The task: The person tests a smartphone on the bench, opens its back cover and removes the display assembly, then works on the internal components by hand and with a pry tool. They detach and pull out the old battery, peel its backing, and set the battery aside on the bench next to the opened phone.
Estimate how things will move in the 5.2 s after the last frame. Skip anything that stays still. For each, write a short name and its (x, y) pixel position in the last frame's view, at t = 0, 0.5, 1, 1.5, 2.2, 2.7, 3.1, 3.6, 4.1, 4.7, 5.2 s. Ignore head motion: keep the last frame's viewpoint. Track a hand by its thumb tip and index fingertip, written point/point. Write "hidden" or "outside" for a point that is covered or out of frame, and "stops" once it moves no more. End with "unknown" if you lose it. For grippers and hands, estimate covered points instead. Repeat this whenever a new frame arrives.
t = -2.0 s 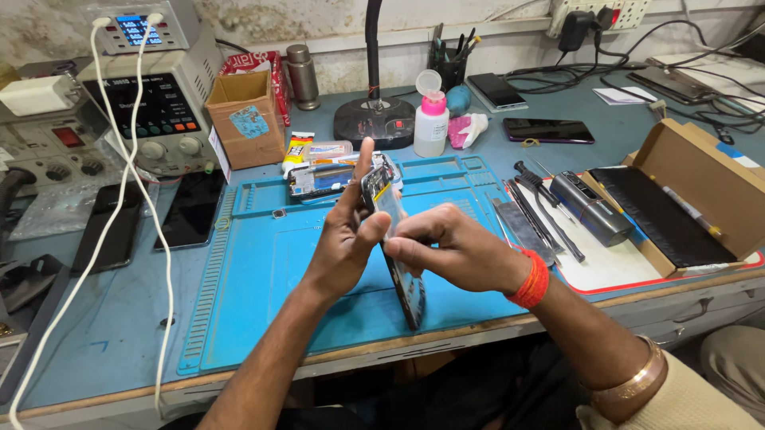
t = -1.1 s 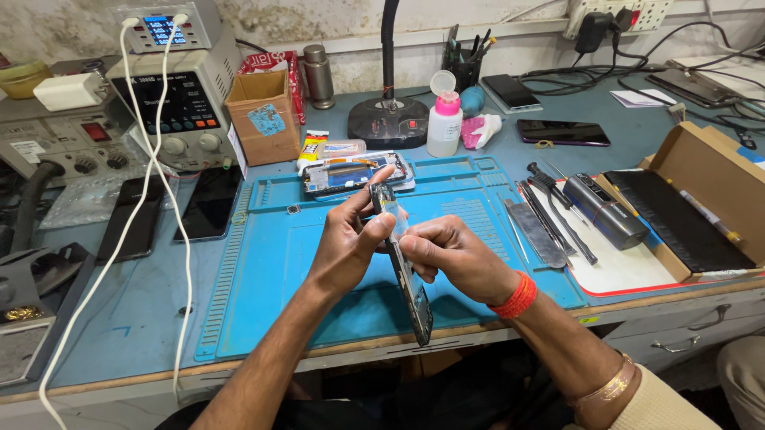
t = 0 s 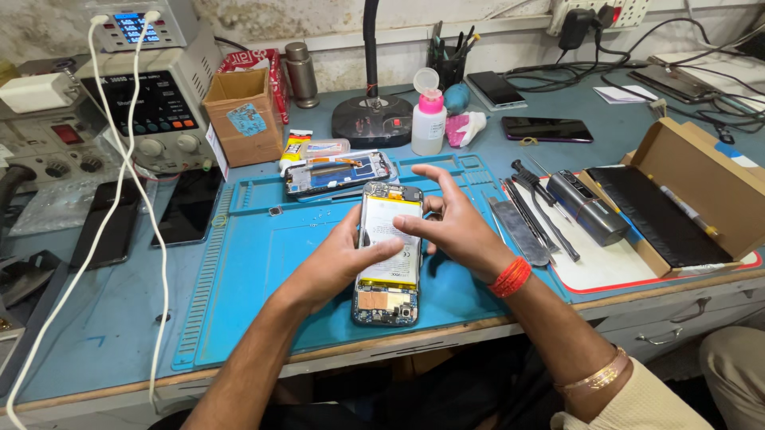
opened smartphone body: (388, 254) (383, 267) (395, 274) (401, 266) stops
silver phone battery with yellow edges: (391, 241) (394, 256) (406, 268) (411, 261) stops
black flat-tipped pry tool: (531, 214) (531, 214) (531, 214) (535, 156) (488, 74) (465, 57) (463, 64) (460, 57) (458, 69) (455, 93) (440, 176)
left hand: (394, 241)/(393, 206) (382, 247)/(394, 228) (395, 257)/(398, 235) (377, 260)/(374, 248) (402, 251)/(398, 251) (397, 262)/(396, 263) (406, 253)/(404, 255) (418, 254)/(420, 257) (426, 253)/(421, 254) (428, 254)/(427, 251) (427, 250)/(426, 247)
right hand: (400, 224)/(415, 171) (465, 219)/(467, 193) (537, 215)/(544, 210) (546, 165)/(551, 169) (483, 74)/(488, 73) (463, 57)/(473, 54) (456, 66)/(460, 70) (454, 67)/(464, 65) (457, 67)/(457, 74) (480, 83)/(481, 93) (464, 205)/(466, 201)

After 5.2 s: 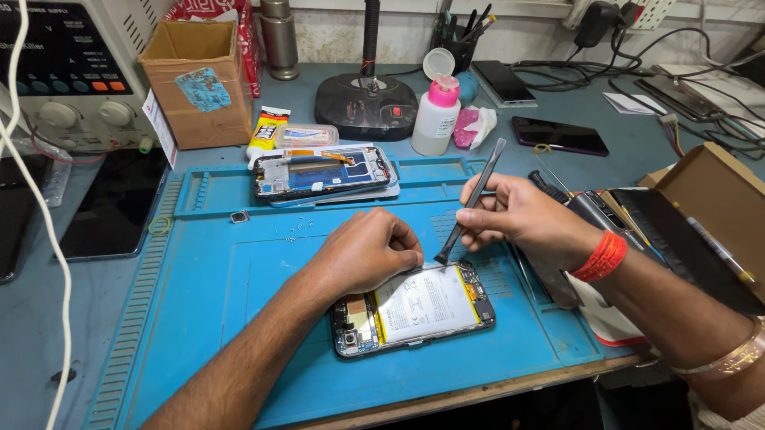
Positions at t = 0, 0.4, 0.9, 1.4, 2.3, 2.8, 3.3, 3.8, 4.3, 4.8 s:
black flat-tipped pry tool: (471, 201) (466, 200) (462, 225) (477, 222) (523, 45) (501, 70) (452, 172) (432, 201) (430, 200) (434, 233)
left hand: (418, 262)/(416, 258) (417, 263)/(416, 259) (417, 262)/(417, 258) (419, 261)/(416, 258) (389, 297)/(388, 277) (386, 285)/(386, 278) (383, 275)/(392, 256) (386, 287)/(397, 248) (388, 276)/(399, 251) (390, 276)/(402, 250)
right hand: (463, 214)/(464, 209) (452, 230)/(455, 219) (448, 259)/(445, 238) (460, 259)/(458, 235) (487, 33)/(500, 25) (481, 46)/(476, 54) (448, 170)/(444, 172) (423, 219)/(423, 212) (418, 234)/(414, 216) (421, 272)/(415, 249)

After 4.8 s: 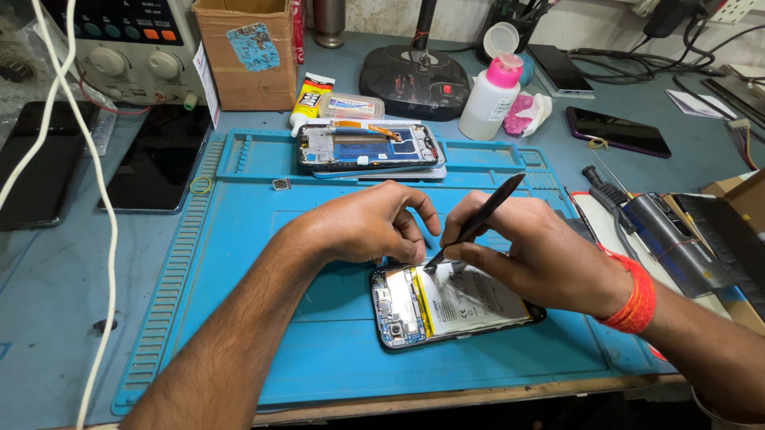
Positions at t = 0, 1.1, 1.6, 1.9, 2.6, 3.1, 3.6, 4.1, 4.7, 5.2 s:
opened smartphone body: (455, 301) (455, 301) (455, 301) (455, 301) (454, 293) (462, 245) (450, 256) (443, 252) (440, 248) (433, 278)
silver phone battery with yellow edges: (470, 299) (470, 299) (470, 299) (470, 299) (465, 292) (466, 228) (449, 240) (443, 234) (438, 234) (433, 255)
black flat-tipped pry tool: (475, 222) (479, 222) (536, 161) (581, 164) (572, 234) stops
left hand: (419, 261)/(433, 236) (418, 259)/(429, 239) (419, 260)/(429, 243) (436, 260)/(437, 228) (419, 342)/(438, 227) (455, 267)/(378, 173) (405, 219)/(415, 200) (403, 236)/(405, 201) (388, 249)/(385, 208) (409, 221)/(385, 189)
right hand: (455, 261)/(452, 237) (456, 256)/(452, 235) (491, 209)/(493, 170) (572, 199)/(567, 136) (533, 279)/(566, 186) (465, 233)/(468, 178) (449, 241)/(458, 176) (417, 280)/(438, 245) (397, 290)/(405, 278) (437, 251)/(433, 255)

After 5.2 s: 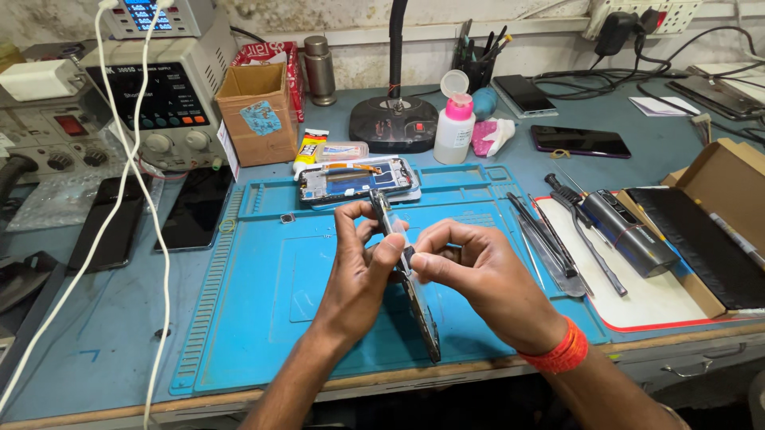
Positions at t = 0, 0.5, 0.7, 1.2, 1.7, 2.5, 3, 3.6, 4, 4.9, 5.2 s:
opened smartphone body: (405, 275) (408, 275) (406, 271) (409, 270) (408, 271) (389, 288) (395, 288) (404, 305) (410, 307) stops
silver phone battery with yellow edges: (403, 257) (408, 258) (406, 255) hidden hidden (385, 271) (399, 279) (404, 288) (411, 292) stops
left hand: (396, 237)/(377, 214) (402, 234)/(382, 200) (400, 229)/(382, 191) (403, 226)/(387, 189) (401, 229)/(384, 190) (373, 240)/(372, 200) (387, 241)/(361, 184) (390, 254)/(379, 204) (400, 257)/(394, 203) (402, 256)/(399, 204) (403, 256)/(402, 204)
right hand: (419, 258)/(418, 263) (414, 247)/(420, 276) (416, 238)/(416, 263) (420, 238)/(416, 261) (417, 240)/(407, 258) (378, 273)/(382, 291) (387, 262)/(401, 287) (401, 273)/(413, 305) (409, 278)/(419, 308) (414, 272)/(429, 308) (416, 273)/(430, 307)

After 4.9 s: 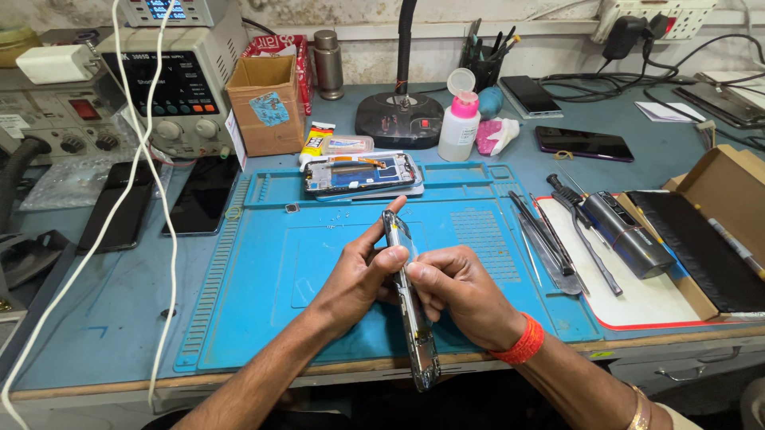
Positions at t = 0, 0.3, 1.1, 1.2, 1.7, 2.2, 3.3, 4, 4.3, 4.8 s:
opened smartphone body: (411, 300) (412, 300) (415, 295) (415, 292) (414, 292) (415, 292) (416, 292) (404, 282) stops
silver phone battery with yellow edges: (412, 283) (413, 285) (418, 279) (418, 276) (417, 276) (418, 277) (421, 277) (447, 256) (456, 247) (466, 244)
left hand: (403, 250)/(402, 200) (404, 250)/(404, 200) (411, 246)/(408, 195) (409, 246)/(409, 195) (411, 244)/(410, 194) (411, 243)/(412, 194) (414, 243)/(416, 192) (388, 223)/(393, 184) (369, 219)/(377, 186) (397, 239)/(414, 228)
right hand: (414, 266)/(427, 302) (416, 267)/(429, 301) (423, 262)/(439, 295) (428, 259)/(434, 290) (427, 259)/(439, 293) (428, 259)/(440, 292) (433, 258)/(442, 292) (475, 234)/(490, 268) (495, 221)/(497, 253) (505, 212)/(517, 252)

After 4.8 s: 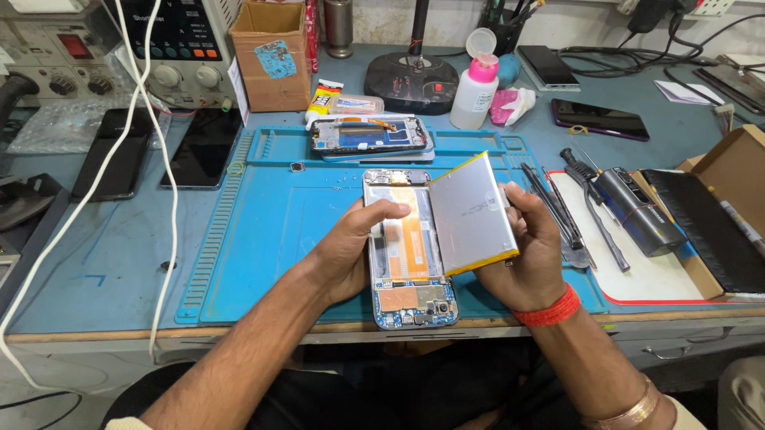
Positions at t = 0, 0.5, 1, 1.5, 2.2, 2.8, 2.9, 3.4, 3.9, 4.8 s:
opened smartphone body: (408, 248) (426, 246) (448, 242) (399, 225) (401, 232) (436, 233) (431, 232) (390, 257) (411, 262) (411, 262)
silver phone battery with yellow edges: (472, 216) (493, 210) (511, 204) (456, 200) (457, 215) (481, 199) (506, 190) (491, 180) (464, 181) (448, 184)
left hand: (403, 207)/(420, 198) (420, 217)/(426, 199) (431, 213)/(438, 188) (386, 198)/(395, 175) (391, 206)/(391, 171) (423, 207)/(430, 179) (427, 209)/(434, 175) (409, 251)/(413, 210) (413, 151)/(421, 138) (392, 137)/(426, 154)
right hand: (515, 185)/(524, 226) (537, 179)/(541, 216) (505, 214)/(526, 180) (505, 197)/(466, 194) (481, 209)/(457, 210) (488, 210)/(463, 216) (512, 209)/(494, 219) (507, 185)/(493, 202) (482, 179)/(469, 196) (464, 188)/(452, 197)

